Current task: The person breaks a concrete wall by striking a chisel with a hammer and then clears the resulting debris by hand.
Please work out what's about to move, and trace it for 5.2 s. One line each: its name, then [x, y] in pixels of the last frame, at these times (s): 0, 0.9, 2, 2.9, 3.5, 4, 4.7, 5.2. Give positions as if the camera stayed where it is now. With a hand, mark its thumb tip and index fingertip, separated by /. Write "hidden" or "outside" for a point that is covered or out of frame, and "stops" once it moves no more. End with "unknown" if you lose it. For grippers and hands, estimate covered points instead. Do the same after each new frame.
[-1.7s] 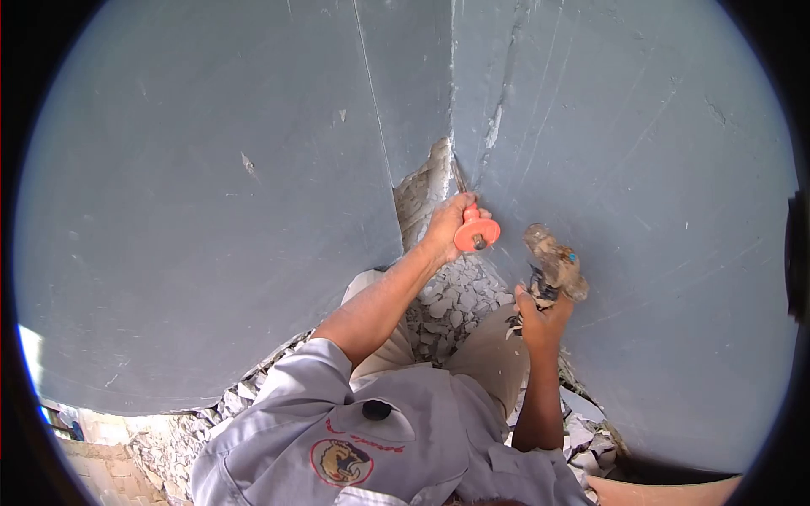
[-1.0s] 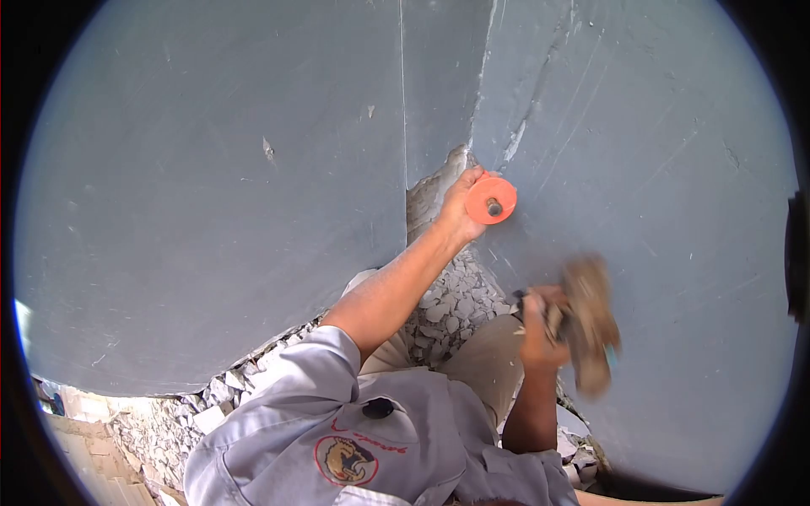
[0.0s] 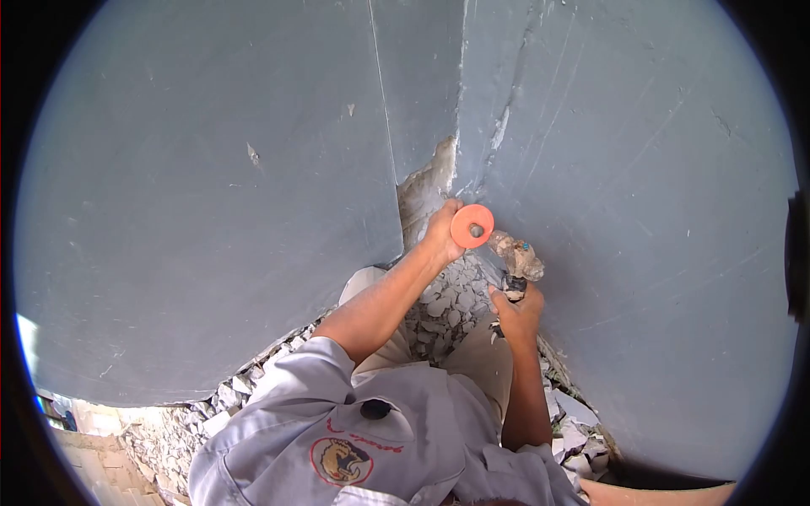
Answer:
steel chisel with orange hand guard: [471, 225] [460, 198] [470, 196] [485, 183] [484, 185] [471, 233] [476, 199] [483, 198]
hammer with black wrapped handle: [515, 273] [502, 241] [557, 312] [604, 300] [612, 320] [519, 281] [514, 248] [514, 256]
left hand: [458, 197]/[464, 203] [454, 167]/[460, 174] [455, 167]/[463, 173] [463, 160]/[470, 165] [464, 160]/[471, 165] [458, 206]/[463, 211] [460, 175]/[467, 179] [464, 173]/[471, 178]
right hand: [495, 290]/[503, 290] [481, 266]/[488, 261] [516, 265]/[520, 261] [548, 251]/[552, 249] [552, 254]/[575, 246] [499, 296]/[505, 295] [492, 267]/[501, 260] [493, 263]/[503, 261]

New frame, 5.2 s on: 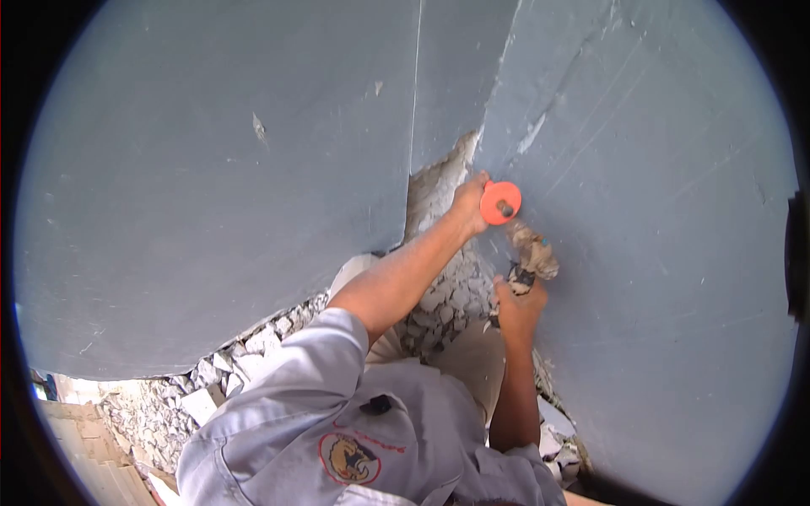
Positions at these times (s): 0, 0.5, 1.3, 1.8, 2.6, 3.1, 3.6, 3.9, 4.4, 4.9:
steel chisel with orange hand guard: [499, 201] [499, 202] [486, 193] [497, 178] [494, 182] [423, 294] [357, 305] [352, 302] [340, 307] [341, 307]
hammer with black wrapped handle: [526, 268] [527, 261] [625, 324] [544, 245] [614, 298] [520, 288] [458, 296] [458, 296] [457, 283] [458, 286]
left hand: [483, 172]/[490, 178] [483, 179]/[491, 187] [477, 163]/[485, 169] [484, 154]/[490, 156] [481, 159]/[487, 161] [441, 273]/[440, 274] [370, 305]/[372, 301] [363, 303]/[362, 302] [351, 306]/[355, 304] [352, 305]/[355, 304]
right hand: [504, 273]/[514, 272] [500, 273]/[507, 274] [592, 298]/[599, 302] [521, 255]/[535, 249] [573, 242]/[584, 242] [503, 298]/[513, 293] [454, 307]/[463, 292] [456, 305]/[463, 292] [463, 289]/[464, 285] [463, 292]/[463, 287]

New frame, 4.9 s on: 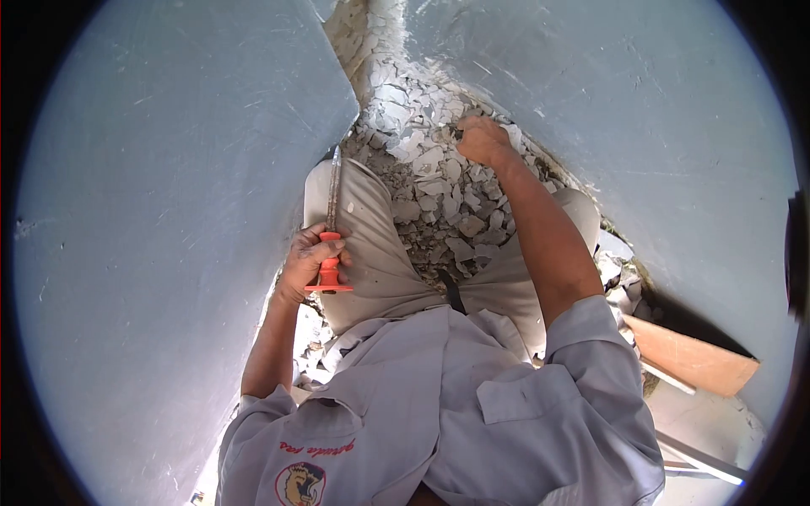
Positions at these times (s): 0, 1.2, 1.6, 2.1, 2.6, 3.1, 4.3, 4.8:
steel chisel with orange hand guard: [330, 252] [337, 257] [344, 265] [378, 238] [436, 156] [461, 104] [507, 22] outside
hammer with black wrapped handle: [459, 134] [464, 137] [471, 139] [501, 162] [572, 181] [590, 198] [608, 113] hidden
left hand: [341, 242]/[345, 235] [346, 243]/[347, 240] [352, 240]/[352, 237] [385, 207]/[388, 204] [438, 109]/[440, 109] [446, 52]/[462, 58] outside outside
right hand: [470, 141]/[465, 134] [469, 146]/[465, 135] [470, 165]/[474, 155] [488, 185]/[492, 177] [542, 195]/[555, 173] [556, 210]/[565, 179] [571, 133]/[582, 129] unknown

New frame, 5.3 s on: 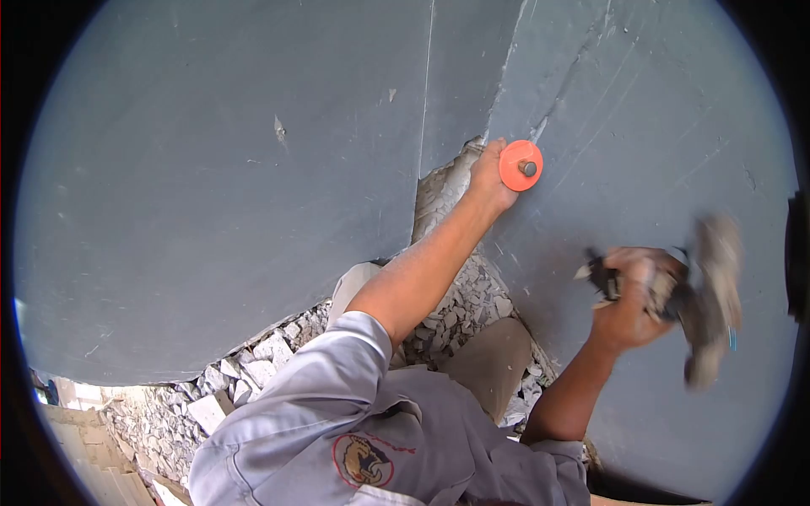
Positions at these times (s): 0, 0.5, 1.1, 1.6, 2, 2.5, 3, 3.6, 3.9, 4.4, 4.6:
steel chisel with orange hand guard: [519, 164] [522, 162] [522, 162] [521, 164] [496, 236] [502, 197] [508, 186] [477, 243] [476, 261] [484, 238] [480, 241]
hammer with black wrapped handle: [677, 297] [689, 289] [680, 323] [670, 304] [546, 265] [605, 281] [576, 240] [535, 284] [563, 310] [585, 376] [503, 293]
left hand: [499, 142]/[506, 141] [499, 137]/[507, 140] [500, 134]/[509, 139] [499, 135]/[514, 140] [499, 204]/[504, 209] [497, 168]/[501, 175] [495, 157]/[503, 163] [480, 219]/[481, 224] [476, 228]/[480, 237] [483, 202]/[484, 213] [484, 208]/[483, 217]
right hand: [632, 255]/[644, 250] [645, 254]/[649, 253] [633, 245]/[645, 247] [624, 239]/[625, 246] [522, 276]/[529, 279] [573, 282]/[590, 278] [550, 248]/[559, 246] [515, 294]/[519, 297] [536, 308]/[544, 307] [555, 339]/[571, 327] [488, 305]/[499, 294]

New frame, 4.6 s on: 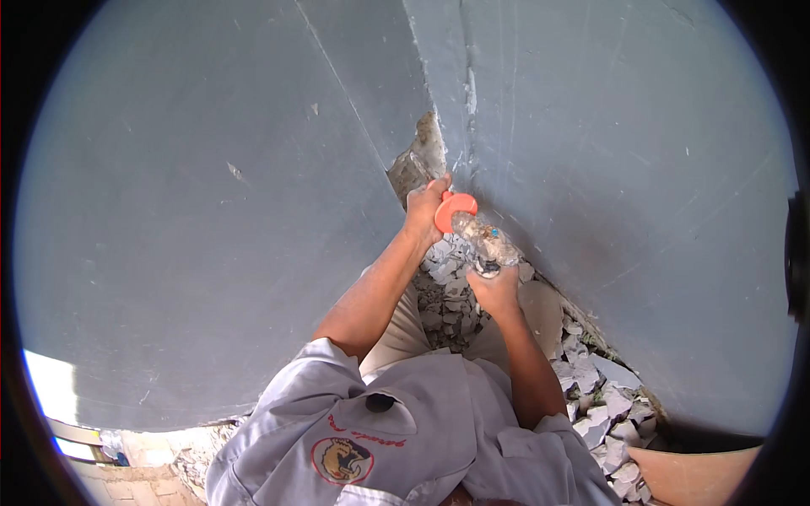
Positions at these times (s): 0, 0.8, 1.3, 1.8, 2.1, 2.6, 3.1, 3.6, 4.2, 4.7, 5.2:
steel chisel with orange hand guard: [453, 209] [446, 210] [445, 193] [446, 191] [445, 189] [435, 193] [411, 219] [442, 230] [425, 219] [417, 219] [410, 213]
hammer with black wrapped handle: [487, 252] [482, 282] [480, 229] [475, 232] [466, 229] [474, 233] [461, 262] [504, 268] [499, 324] [472, 311] [445, 251]
left hand: [446, 176]/[449, 184] [441, 180]/[442, 186] [442, 164]/[444, 170] [440, 162]/[443, 169] [440, 162]/[442, 169] [435, 161]/[436, 168] [435, 197]/[431, 204] [438, 198]/[439, 204] [422, 188]/[423, 195] [416, 188]/[417, 194] [415, 180]/[415, 188]
right hand: [474, 268]/[484, 254] [467, 283]/[477, 276] [468, 248]/[474, 235] [469, 240]/[477, 242] [459, 244]/[471, 244] [465, 247]/[476, 239] [459, 275]/[471, 264] [484, 275]/[494, 263] [479, 282]/[489, 285] [464, 279]/[477, 279] [451, 262]/[463, 256]

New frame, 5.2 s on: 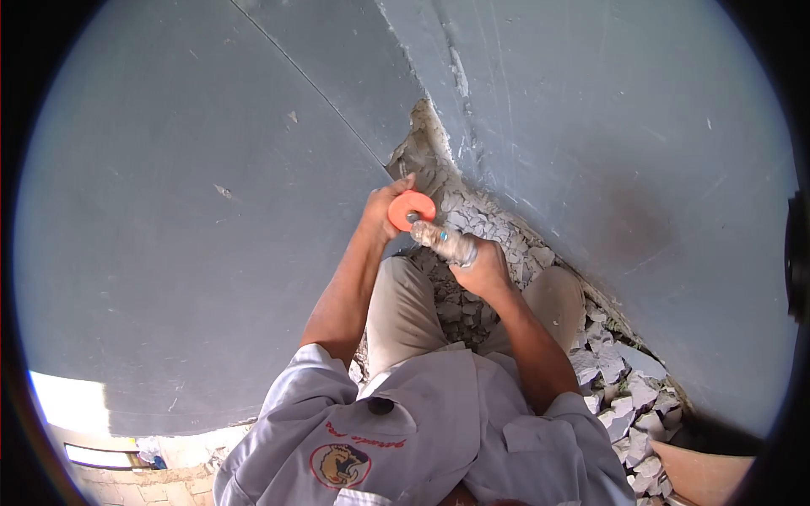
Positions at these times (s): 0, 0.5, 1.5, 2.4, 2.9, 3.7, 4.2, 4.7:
steel chisel with orange hand guard: [410, 209] [412, 209] [410, 211] [443, 240] [423, 226] stops
hammer with black wrapped handle: [448, 247] [430, 256] [450, 308] [509, 268] [477, 264] [459, 261] [464, 255] [460, 265]
left hand: [412, 174]/[413, 181] [414, 174]/[414, 181] [413, 179]/[412, 186] [438, 206]/[438, 210] [419, 193]/[422, 198] [417, 187]/[416, 196] [417, 195]/[417, 203] [420, 202]/[417, 210]
right hand: [454, 258]/[467, 251] [446, 266]/[458, 256] [448, 268]/[458, 259] [491, 277]/[501, 262] [467, 284]/[477, 273] [462, 281]/[473, 277] [460, 275]/[473, 265] [454, 283]/[466, 275]

